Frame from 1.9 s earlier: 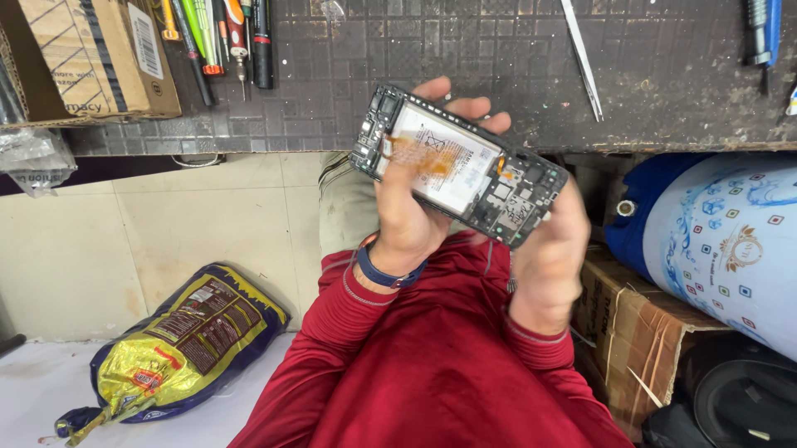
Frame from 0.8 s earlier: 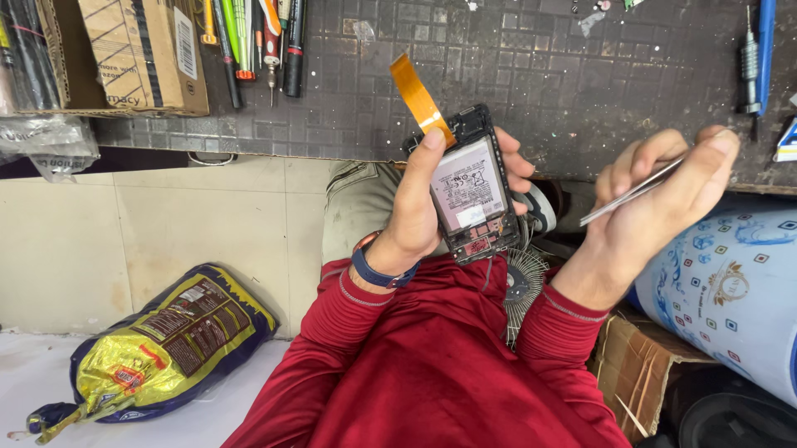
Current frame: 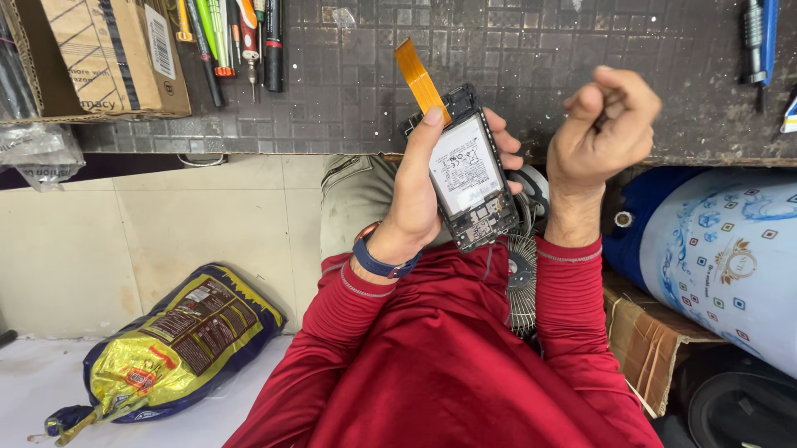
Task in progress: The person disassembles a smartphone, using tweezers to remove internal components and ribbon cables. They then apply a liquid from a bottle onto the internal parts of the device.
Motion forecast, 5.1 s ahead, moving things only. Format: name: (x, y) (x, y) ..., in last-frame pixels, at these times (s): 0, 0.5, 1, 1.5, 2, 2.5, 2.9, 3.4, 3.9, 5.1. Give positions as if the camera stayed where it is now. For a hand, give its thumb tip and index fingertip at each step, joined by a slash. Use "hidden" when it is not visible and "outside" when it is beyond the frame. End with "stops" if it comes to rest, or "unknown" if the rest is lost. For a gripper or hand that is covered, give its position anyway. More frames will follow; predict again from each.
opened smartphone with orange ribbon cable: (463, 171) (458, 168) (463, 188) (460, 196) (459, 201) (464, 205) (464, 204) (447, 189) (452, 192) (444, 182)
metal tweezers: (620, 143) (612, 127) (583, 195) (571, 174) (573, 122) (545, 100) (545, 98) (557, 196) (568, 191) (592, 136)
left hand: (427, 109)/(498, 121) (422, 108)/(494, 121) (443, 128)/(514, 150) (443, 135)/(509, 162) (447, 143)/(505, 168) (453, 147)/(509, 178) (459, 153)/(508, 174) (439, 150)/(485, 174) (455, 161)/(494, 167) (450, 148)/(486, 151)
right hand: (594, 91)/(607, 75) (607, 119)/(604, 124) (551, 184)/(568, 170) (528, 154)/(545, 149) (539, 124)/(536, 128) (543, 94)/(533, 104) (538, 85)/(530, 95) (501, 167)/(498, 160) (511, 153)/(511, 157) (523, 142)/(511, 136)

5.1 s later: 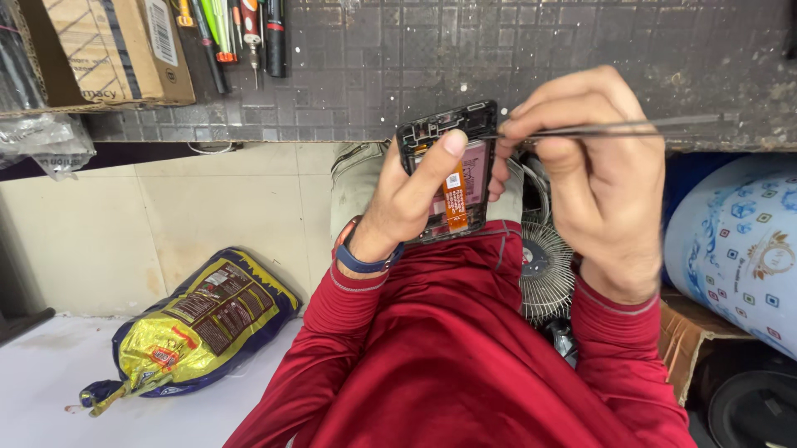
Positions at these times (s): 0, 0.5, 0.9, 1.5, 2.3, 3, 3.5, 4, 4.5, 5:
opened smartphone with orange ribbon cable: (450, 173) (448, 176) (454, 181) (446, 174) (454, 134) (478, 98) (515, 63) (520, 45) (519, 58) (516, 60)
metal tweezers: (604, 128) (582, 160) (567, 82) (586, 155) (615, 47) (648, 62) (673, 111) (665, 105) (673, 88) (676, 63)
left hand: (454, 138)/(495, 140) (454, 149)/(490, 149) (465, 162)/(493, 160) (459, 146)/(492, 154) (479, 118)/(502, 131) (503, 86)/(486, 122) (547, 122)/(532, 50) (569, 86)/outside (561, 83)/(487, 7) (556, 82)/(483, 14)
right hand: (531, 132)/(518, 125) (531, 132)/(532, 139) (533, 100)/(536, 96) (526, 138)/(537, 137) (534, 80)/(543, 84) (577, 62)/(579, 61) (600, 93)/(626, 70) (606, 89)/(628, 67) (610, 79)/(626, 72) (623, 67)/(630, 66)

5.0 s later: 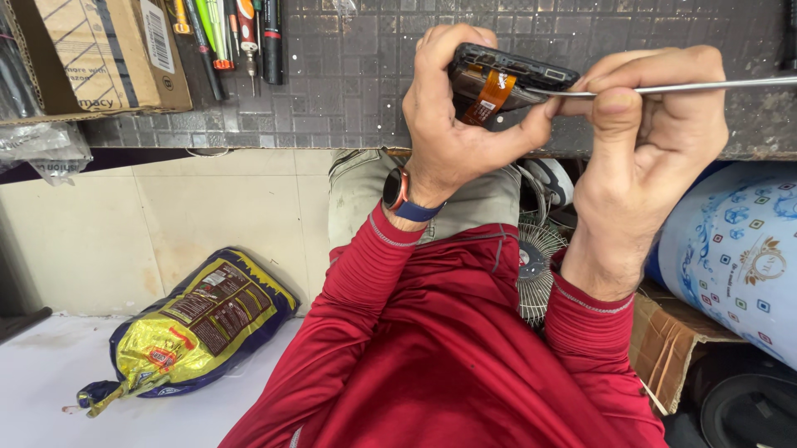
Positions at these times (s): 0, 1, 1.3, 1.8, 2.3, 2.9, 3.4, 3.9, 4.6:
opened smartphone with orange ribbon cable: (508, 80) (510, 83) (513, 74) (509, 84) (512, 81) (515, 79) (517, 71) (520, 61) (522, 67)
metal tweezers: (660, 90) (667, 150) (657, 182) (602, 199) (595, 201) (638, 194) (669, 65) (673, 131) (629, 186)
left hand: (547, 99)/(475, 36) (513, 87)/(488, 74) (518, 76)/(492, 67) (513, 84)/(486, 76) (515, 85)/(488, 73) (519, 83)/(488, 73) (525, 73)/(493, 68) (525, 61)/(494, 59) (526, 69)/(496, 64)
right hand: (609, 93)/(617, 89) (613, 127)/(620, 111) (622, 161)/(640, 134) (579, 174)/(602, 157) (572, 177)/(595, 159) (568, 135)/(585, 115) (625, 63)/(626, 80) (621, 118)/(635, 88) (601, 163)/(620, 135)

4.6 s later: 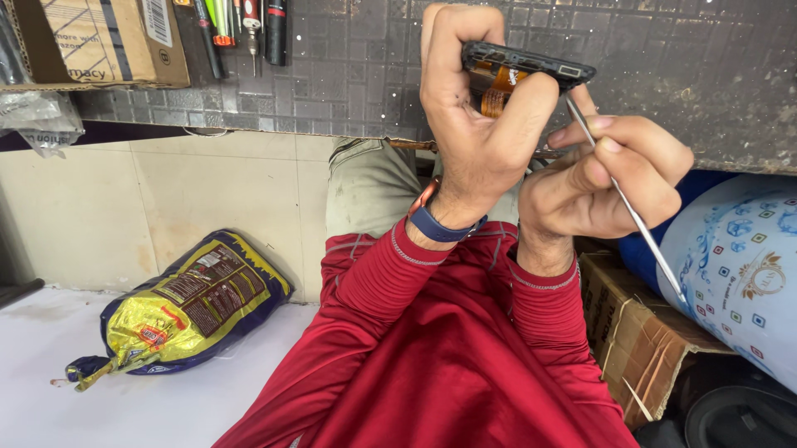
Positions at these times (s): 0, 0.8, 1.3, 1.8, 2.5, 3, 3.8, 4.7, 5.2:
opened smartphone with orange ribbon cable: (526, 68) (523, 63) (525, 55) (532, 42) (562, 8) (568, 29) (566, 43) (518, 43) (518, 43)
metal tweezers: (625, 199) hidden hidden (682, 125) (702, 16) (714, 46) (751, 133) (662, 22) (688, 23)
left hand: (530, 71)/(499, 64) (530, 70)/(496, 68) (532, 63)/(498, 60) (539, 58)/(504, 20) (549, 62)/outside (542, 93)/outside (542, 100)/outside unknown
right hand: (599, 173)/(621, 145) (627, 131)/(645, 107) (625, 91)/(633, 73) (630, 82)/(638, 72) (700, 2)/(681, 23) (698, 28)/(676, 33) outside/(761, 111) (636, 42)/(654, 20) (634, 48)/(646, 24)

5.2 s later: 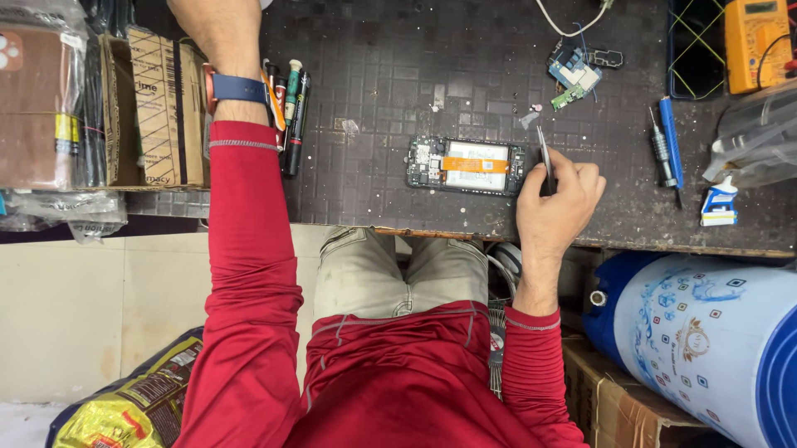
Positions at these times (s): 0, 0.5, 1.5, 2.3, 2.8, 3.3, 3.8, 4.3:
metal tweezers: (545, 157) (521, 147) stops
white plastic bottle: hidden hidden (469, 250) (580, 221) (577, 179) (567, 170) (558, 170) (552, 169)
white bottle cap: hidden hidden (400, 221) (338, 120) stops
right hand: (541, 168)/(545, 154) (545, 169)/(569, 145) (450, 290)/(493, 226) (564, 250)/(617, 209) (589, 210)/(594, 173) (593, 197)/(581, 165) (597, 201)/(575, 168) (598, 199)/(570, 163)

